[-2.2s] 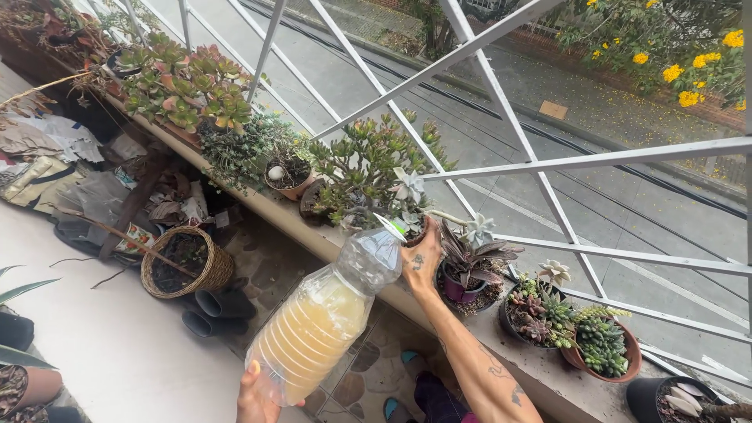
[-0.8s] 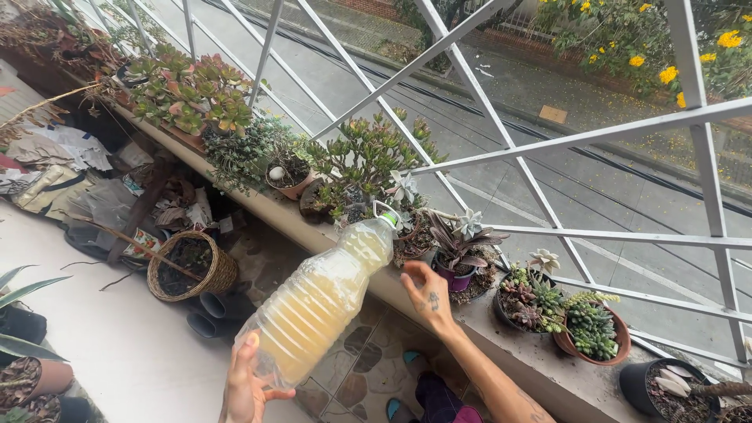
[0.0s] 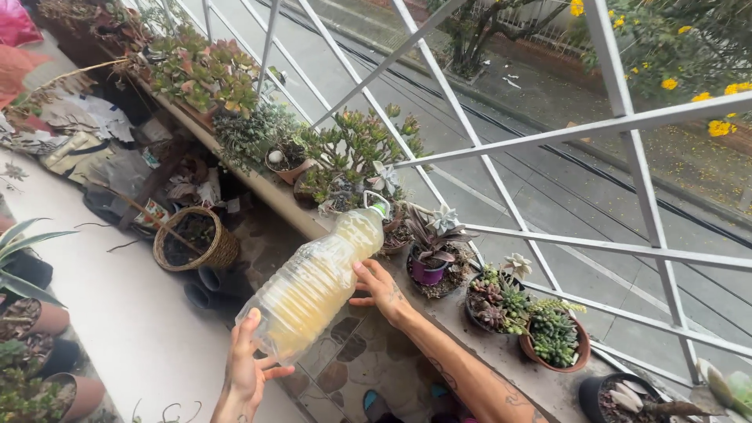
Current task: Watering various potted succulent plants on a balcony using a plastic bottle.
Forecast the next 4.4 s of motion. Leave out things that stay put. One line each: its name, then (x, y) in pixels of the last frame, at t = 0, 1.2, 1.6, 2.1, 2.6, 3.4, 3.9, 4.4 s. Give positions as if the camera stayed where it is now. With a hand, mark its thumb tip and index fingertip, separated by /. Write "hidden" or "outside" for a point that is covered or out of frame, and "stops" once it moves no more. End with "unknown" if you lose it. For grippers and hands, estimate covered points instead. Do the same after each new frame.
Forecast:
large clear plastic bottle with green cap: (313, 286) (348, 317) (350, 318) (348, 321) (343, 314) (340, 305) (345, 308) (360, 367)
left hand: (251, 311)/(252, 318) (295, 350)/(294, 356) (298, 351)/(296, 357) (295, 355)/(293, 358) (286, 357)/(295, 353) (287, 341)/(285, 348) (289, 355)/(301, 350) outside/(312, 402)
right hand: (358, 263)/(354, 263) (396, 289)/(387, 285) (397, 289)/(387, 287) (395, 293)/(389, 290) (386, 284)/(387, 273) (385, 273)/(380, 267) (388, 278)/(390, 266) (408, 339)/(406, 317)

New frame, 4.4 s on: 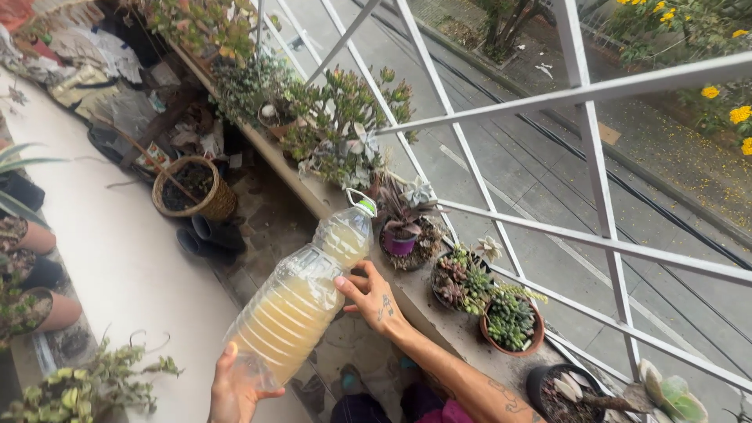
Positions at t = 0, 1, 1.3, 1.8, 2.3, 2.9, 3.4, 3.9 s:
large clear plastic bottle with green cap: (297, 302) (362, 336) (366, 336) (369, 343) (372, 344) (361, 330) stops
left hand: (229, 343)/(254, 329) (309, 372)/(303, 367) (319, 377)/(309, 377) (327, 387)/(318, 391) (324, 394)/(319, 389) (310, 382)/(303, 376) (307, 381)/(299, 376) (305, 383)/(297, 382)
right hand: (340, 279)/(349, 266) (409, 301)/(396, 305) (411, 295)/(400, 306) (414, 298)/(405, 305) (418, 300)/(406, 302) (406, 282)/(398, 287) (402, 281)/(394, 288) (399, 284)/(395, 288)

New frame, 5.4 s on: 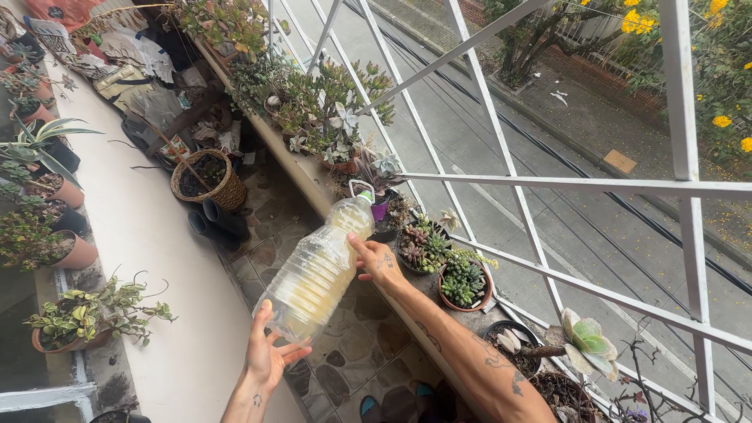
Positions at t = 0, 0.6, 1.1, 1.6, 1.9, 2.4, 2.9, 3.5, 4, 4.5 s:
large clear plastic bottle with green cap: (316, 270) (335, 296) (345, 294) (349, 299) (347, 302) (338, 305) (343, 300) (369, 312) (380, 309) (380, 312)
left hand: (263, 304)/(269, 312) (277, 313)/(277, 312) (291, 307)/(286, 308) (292, 310)/(289, 311) (291, 315)/(288, 314) (282, 315)/(276, 317) (283, 320)/(282, 315) (310, 321)/(307, 311) (323, 315)/(317, 304) (327, 315)/(315, 302)
right hand: (352, 236)/(356, 250) (382, 273)/(376, 278) (392, 276)/(381, 282) (396, 282)/(386, 289) (396, 287)/(385, 293) (385, 284)/(376, 292) (389, 285)/(382, 289) (418, 302)/(407, 304) (429, 304)/(418, 303) (431, 309)/(418, 310)

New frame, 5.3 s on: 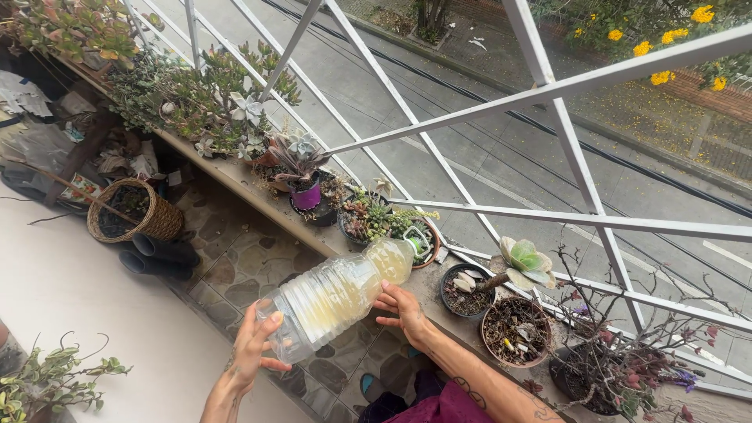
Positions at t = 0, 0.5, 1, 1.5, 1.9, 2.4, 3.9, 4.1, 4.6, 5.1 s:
large clear plastic bottle with green cap: (336, 296) (335, 296) (334, 297) (333, 296) (328, 293) (309, 295) (311, 278) (312, 279) (313, 278) (319, 276)
left hand: (276, 313)/(267, 300) (274, 312)/(263, 299) (273, 313)/(263, 301) (271, 316)/(266, 303) (260, 324)/(268, 308) (240, 340)/(269, 318) (240, 325)/(275, 306) (241, 324)/(275, 306) (241, 324)/(277, 307) (245, 323)/(281, 306)
right hand: (387, 283)/(378, 289) (386, 284)/(378, 289) (385, 284)/(378, 288) (383, 281)/(375, 286) (373, 289)/(371, 282) (415, 257)/(415, 236) (423, 241)/(411, 225) (421, 239)/(413, 224) (426, 239)/(412, 222) (434, 244)/(424, 227)

